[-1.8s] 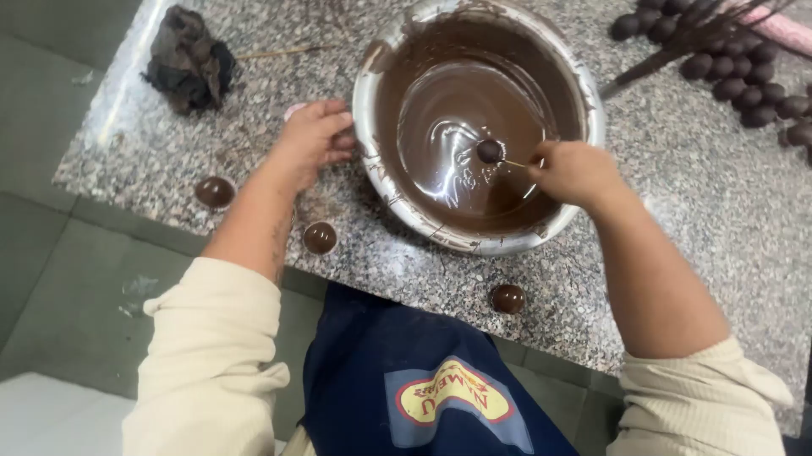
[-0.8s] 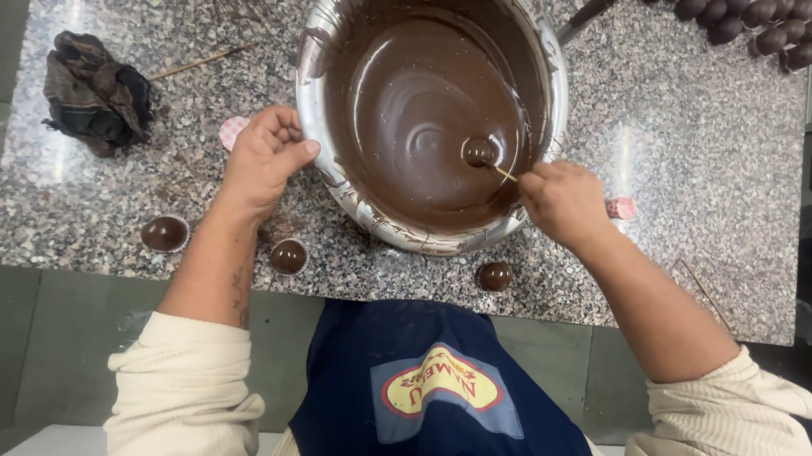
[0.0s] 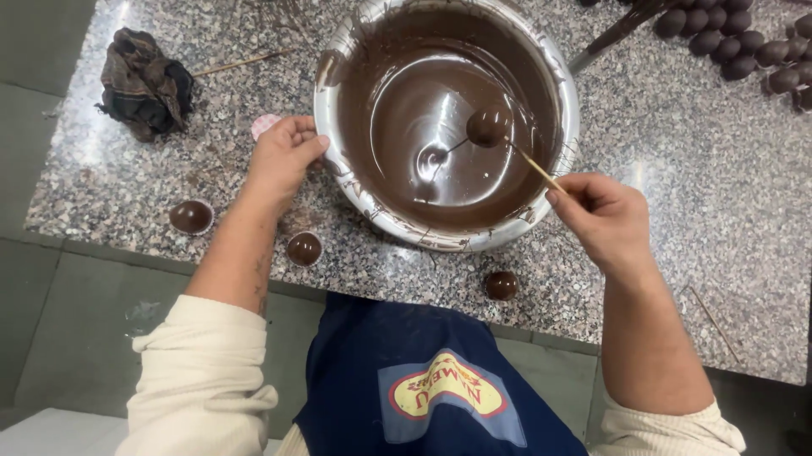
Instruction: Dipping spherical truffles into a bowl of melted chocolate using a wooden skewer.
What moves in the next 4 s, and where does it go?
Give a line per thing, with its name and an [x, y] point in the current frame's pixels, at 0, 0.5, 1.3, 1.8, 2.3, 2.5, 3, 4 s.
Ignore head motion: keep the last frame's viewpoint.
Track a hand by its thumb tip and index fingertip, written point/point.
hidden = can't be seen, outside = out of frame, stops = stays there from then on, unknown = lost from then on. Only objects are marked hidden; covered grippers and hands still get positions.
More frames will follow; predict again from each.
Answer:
chocolate truffle: [487, 127] [471, 164] [500, 97] [529, 99] [550, 95] stops
wooden skewer: [537, 167] [503, 178] [545, 147] [576, 141] [583, 157] [583, 156] [579, 155] [576, 153]
pink paper candy cup: [265, 125] [265, 125] [265, 125] [265, 125] [265, 125] [265, 125] [275, 131] [328, 210]
left hand: [325, 141]/[326, 126] [334, 208]/[328, 194] [395, 270]/[392, 252] [392, 271]/[385, 252] [388, 267]/[381, 246] [389, 273]/[384, 256] [263, 135]/[245, 121] [305, 210]/[298, 204]
right hand: [552, 196]/[548, 190] [515, 188]/[521, 191] [566, 185]/[558, 184] [587, 175]/[593, 179] [586, 186]/[590, 186] [588, 186]/[592, 187] [588, 196]/[589, 196] [582, 187]/[585, 185]

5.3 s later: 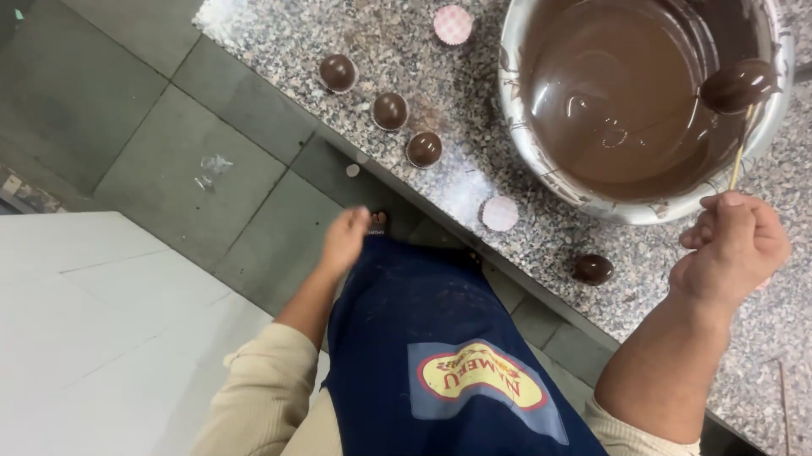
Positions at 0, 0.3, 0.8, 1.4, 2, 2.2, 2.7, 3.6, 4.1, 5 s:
chocolate truffle: [740, 86] [716, 84] [751, 102] [795, 125] outside outside [724, 137] [588, 228] [539, 230] [544, 230]
wooden skewer: [741, 155] [723, 158] [724, 175] [726, 194] [766, 195] [745, 189] [691, 193] [557, 300] [523, 290] [523, 288]
left hand: [364, 212]/[366, 217] [273, 99]/[256, 89] [220, 10]/[189, 1] outside [246, 9]/outside [246, 13]/outside [239, 21]/[217, 7] [234, 22]/[209, 7] [235, 22]/[210, 15] [233, 21]/[220, 25]
right hand: [731, 204]/[715, 209] [724, 204]/[702, 212] [728, 261]/[718, 273] [716, 238]/[705, 237] [747, 240]/[745, 236] [742, 232]/[739, 229] [693, 228]/[691, 228] [565, 332]/[568, 332] [528, 316]/[529, 317] [528, 314]/[530, 316]

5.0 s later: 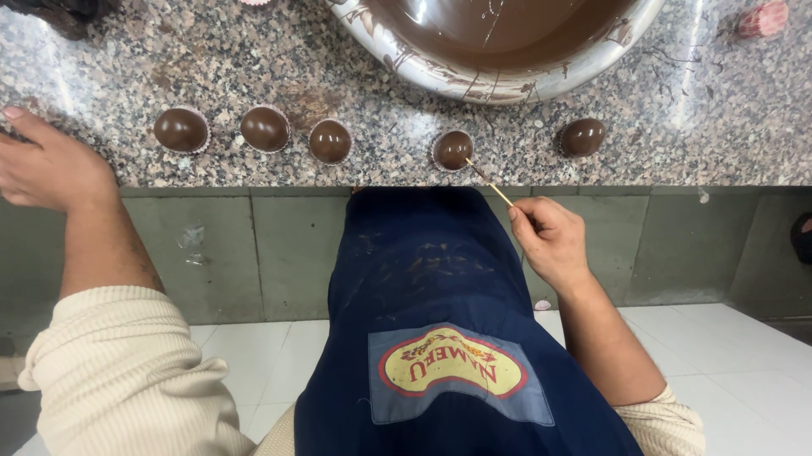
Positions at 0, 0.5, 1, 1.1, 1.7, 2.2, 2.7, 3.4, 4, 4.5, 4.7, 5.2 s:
wooden skewer: [494, 187] [492, 188] [493, 187] [494, 188] [502, 194] [674, 127] outside outside outside [599, 123] [576, 149] [561, 154]
left hand: [16, 120]/[14, 130] [14, 118]/[11, 127] [12, 116]/[13, 127] [13, 116]/[15, 128] [14, 115]/[16, 126] [29, 119]/[6, 130] [64, 120]/[9, 128] [60, 126]/[6, 131] [64, 115]/[4, 117] [60, 102]/[70, 132] [64, 101]/[89, 128] [80, 106]/[100, 125]
right hand: [511, 211]/[515, 210] [510, 212]/[514, 211] [514, 215]/[516, 210] [513, 215]/[516, 211] [527, 224]/[531, 218] [710, 198]/[709, 187] outside outside outside [694, 119]/[667, 117] [642, 148]/[625, 140] [609, 154]/[596, 143]

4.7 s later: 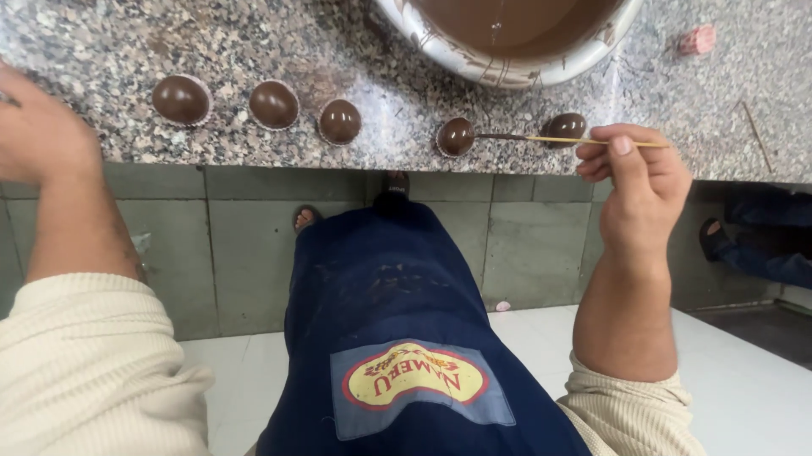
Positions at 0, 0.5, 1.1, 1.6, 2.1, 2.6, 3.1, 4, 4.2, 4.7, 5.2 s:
wooden skewer: [565, 139] [553, 143] [547, 146] stops
left hand: outside/[25, 102] [14, 76]/[34, 101] [19, 76]/[41, 100] [18, 72]/[42, 96] [23, 76]/[46, 98] [30, 84]/[47, 94] [22, 78]/[52, 100] [21, 68]/[47, 95] stops
right hand: [623, 139]/[607, 133] [596, 143]/[583, 134] [585, 146]/[574, 137] [582, 144]/[571, 135] [581, 146]/[570, 137] [578, 145]/[567, 136] [575, 146]/[564, 140] [575, 147]/[566, 138] [574, 147]/[564, 140] [573, 149]/[564, 141] [580, 147]/[570, 139]

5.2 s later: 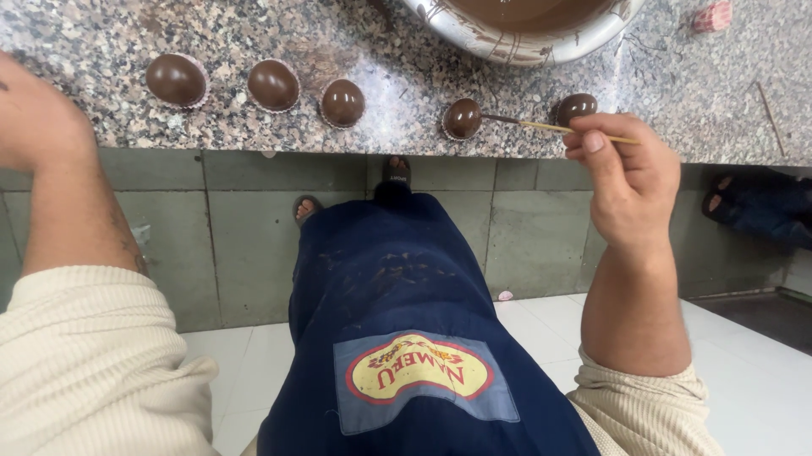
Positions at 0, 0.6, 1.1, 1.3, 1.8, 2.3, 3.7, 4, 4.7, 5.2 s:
wooden skewer: [554, 128] [543, 140] [550, 136] [552, 133] [548, 134] [547, 133] [542, 141] [543, 138] [582, 83] [606, 49]
right hand: [590, 134]/[580, 124] [578, 141]/[568, 133] [583, 140]/[572, 132] [582, 139]/[572, 132] [580, 137]/[571, 130] [578, 138]/[569, 131] [569, 143]/[562, 136] [574, 144]/[566, 136] [660, 80]/[660, 68] [631, 103]/[637, 87]

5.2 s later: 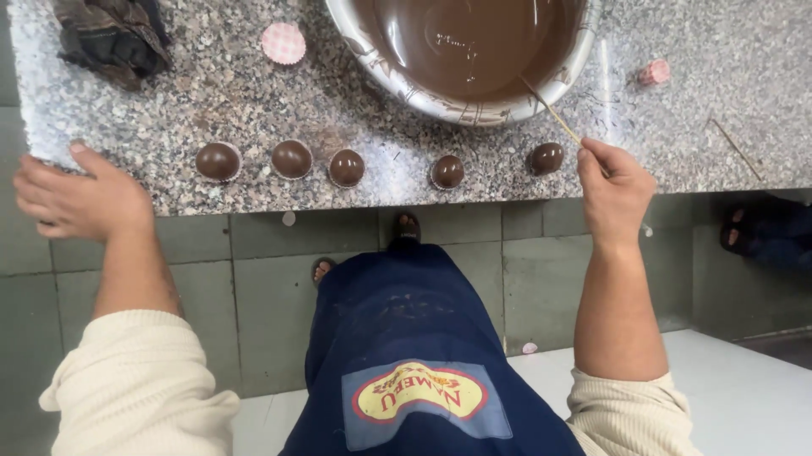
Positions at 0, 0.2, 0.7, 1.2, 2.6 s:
wooden skewer: [554, 114] [558, 120] [564, 122] [558, 66] [619, 65]
left hand: [79, 157]/[21, 161] [82, 153]/[26, 157] [88, 146]/[30, 147] [91, 165]/[38, 159] [322, 282]/[324, 293]
right hand: [584, 155]/[588, 141] [586, 153]/[589, 143] [592, 154]/[597, 148] [585, 86]/[588, 86] [642, 81]/[647, 78]

